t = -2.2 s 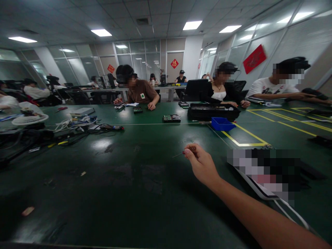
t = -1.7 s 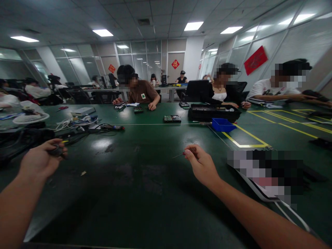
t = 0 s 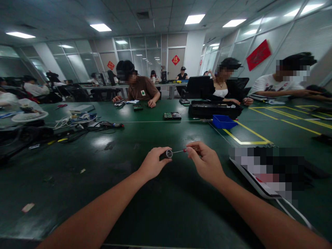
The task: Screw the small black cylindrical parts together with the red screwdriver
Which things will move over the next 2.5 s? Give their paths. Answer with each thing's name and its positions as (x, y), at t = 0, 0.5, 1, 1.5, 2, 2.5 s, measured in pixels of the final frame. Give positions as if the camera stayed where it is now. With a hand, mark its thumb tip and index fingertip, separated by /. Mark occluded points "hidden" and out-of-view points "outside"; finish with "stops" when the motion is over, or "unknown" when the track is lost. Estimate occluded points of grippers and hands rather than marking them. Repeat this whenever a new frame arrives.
right hand: (187, 148)/(185, 149) (189, 147)/(184, 150) (189, 146)/(185, 146) (195, 139)/(192, 143) (191, 144)/(188, 145) (189, 145)/(187, 147)

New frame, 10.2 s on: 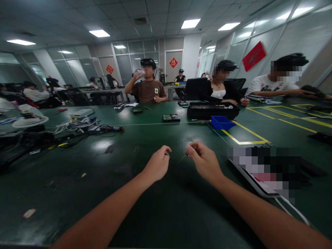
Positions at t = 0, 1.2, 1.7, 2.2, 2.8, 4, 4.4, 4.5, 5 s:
left hand: (166, 155)/(171, 152) (169, 161)/(172, 152) (169, 160)/(171, 150) (169, 161)/(171, 151) (169, 161)/(171, 151) (170, 163)/(172, 153) (169, 161)/(171, 152) stops

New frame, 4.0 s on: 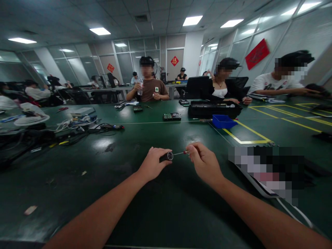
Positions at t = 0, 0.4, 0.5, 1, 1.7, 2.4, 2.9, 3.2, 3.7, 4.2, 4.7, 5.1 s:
small round metal insert: (170, 156) (169, 155) (169, 154) (169, 154) (168, 154) (167, 153) (168, 154) (168, 155) (169, 156) (169, 155) (169, 156) (170, 163)
right hand: (190, 146)/(185, 150) (189, 146)/(186, 145) (190, 143)/(187, 145) (190, 142)/(187, 146) (186, 147)/(183, 148) (187, 146)/(184, 148) (187, 145)/(185, 148) (187, 150)/(183, 150) (187, 149)/(182, 147) (193, 140)/(190, 144) (191, 143)/(189, 146) (191, 143)/(189, 148)

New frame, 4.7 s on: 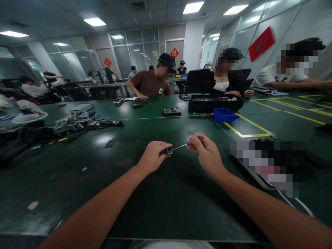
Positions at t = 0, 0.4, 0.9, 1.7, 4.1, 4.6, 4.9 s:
small black cylindrical part: (167, 151) (165, 148) (156, 145) (149, 141) hidden hidden hidden
small round metal insert: (170, 151) (170, 158) (165, 162) hidden hidden hidden hidden
left hand: (169, 155)/(173, 146) (167, 152)/(170, 144) (166, 146)/(162, 146) (158, 142)/(159, 142) unknown
right hand: (192, 137)/(189, 140) (192, 137)/(189, 142) (192, 137)/(189, 142) (189, 139)/(186, 143) (187, 140)/(184, 145) stops

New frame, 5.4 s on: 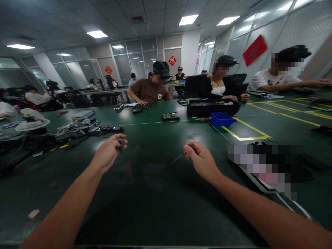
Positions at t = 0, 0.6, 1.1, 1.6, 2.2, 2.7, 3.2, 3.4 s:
red screwdriver: (184, 153) (185, 157) (181, 149) (182, 151) (184, 152) (186, 147) (183, 149) (183, 149)
small black cylindrical part: (120, 145) (165, 158) (161, 154) (163, 155) (165, 156) (167, 152) (165, 155) (165, 155)
left hand: (122, 144)/(126, 136) (165, 164)/(171, 152) (164, 159)/(167, 149) (167, 160)/(169, 149) (168, 161)/(170, 150) (170, 157)/(171, 147) stops
right hand: (184, 146)/(183, 150) (184, 147)/(184, 154) (185, 147)/(181, 146) (183, 148)/(183, 150) (188, 147)/(183, 147) (191, 138)/(188, 143) (185, 144)/(184, 146) (186, 143)/(184, 146)

